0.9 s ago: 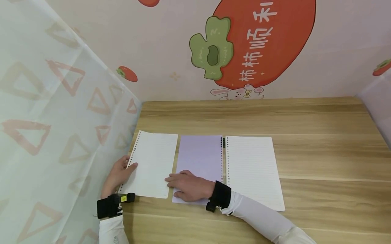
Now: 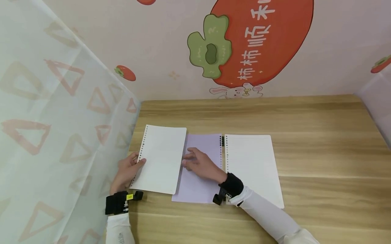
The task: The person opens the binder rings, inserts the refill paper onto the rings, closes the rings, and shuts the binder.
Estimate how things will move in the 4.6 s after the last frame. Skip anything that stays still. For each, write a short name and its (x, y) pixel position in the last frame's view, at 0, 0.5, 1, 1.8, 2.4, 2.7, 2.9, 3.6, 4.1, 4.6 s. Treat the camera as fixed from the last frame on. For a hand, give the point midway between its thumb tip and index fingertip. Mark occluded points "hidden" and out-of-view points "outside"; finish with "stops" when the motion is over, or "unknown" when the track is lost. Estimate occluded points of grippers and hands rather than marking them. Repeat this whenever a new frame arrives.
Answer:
white punched refill paper: (160, 159) (178, 157) (202, 159) (231, 165) (246, 170) (249, 170) (252, 169) stops
left hand: (142, 157) (159, 155) (178, 159) (202, 163) (216, 168) (219, 167) (220, 163) (227, 155) stops
right hand: (183, 156) (196, 151) (221, 150) (250, 157) (265, 161) (268, 162) (271, 161) (272, 159) stops

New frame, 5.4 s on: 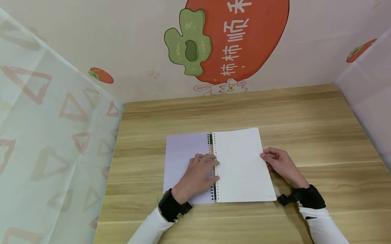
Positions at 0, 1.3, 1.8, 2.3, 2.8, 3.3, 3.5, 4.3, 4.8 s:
left hand: (216, 172) (219, 196) (209, 166) (202, 140) (204, 136) stops
right hand: (258, 155) (259, 144) (238, 135) (221, 132) (212, 134) stops

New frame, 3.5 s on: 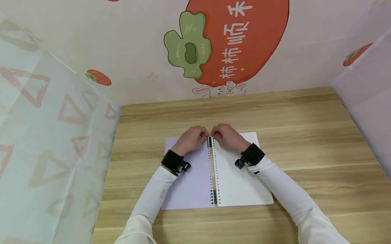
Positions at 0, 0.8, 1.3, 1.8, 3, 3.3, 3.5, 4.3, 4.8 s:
left hand: (204, 138) (206, 137) (206, 138) (205, 138) (206, 148) (205, 154) (205, 162) (209, 194) (210, 194)
right hand: (210, 136) (209, 136) (209, 137) (211, 137) (211, 147) (214, 150) (218, 155) (219, 192) (218, 193)

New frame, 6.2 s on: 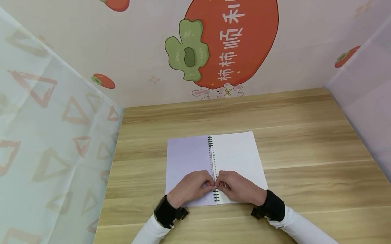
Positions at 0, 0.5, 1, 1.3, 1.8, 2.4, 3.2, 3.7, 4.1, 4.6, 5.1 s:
white punched refill paper: (238, 167) (238, 167) (238, 167) (238, 167) (238, 167) (238, 161) (241, 156) (241, 156) (241, 156) (241, 156) hidden
purple ring binder: (213, 169) (213, 169) (213, 169) (213, 169) (213, 168) (214, 164) (213, 156) (223, 155) (233, 152) (237, 151) hidden
left hand: (211, 190) (212, 201) (203, 188) (173, 175) (161, 187) (164, 192) (183, 177) (208, 172) (231, 177) (238, 184) unknown
right hand: (214, 189) (216, 202) (218, 196) (233, 166) (237, 158) (238, 153) (237, 144) (235, 122) (235, 120) (244, 127) unknown

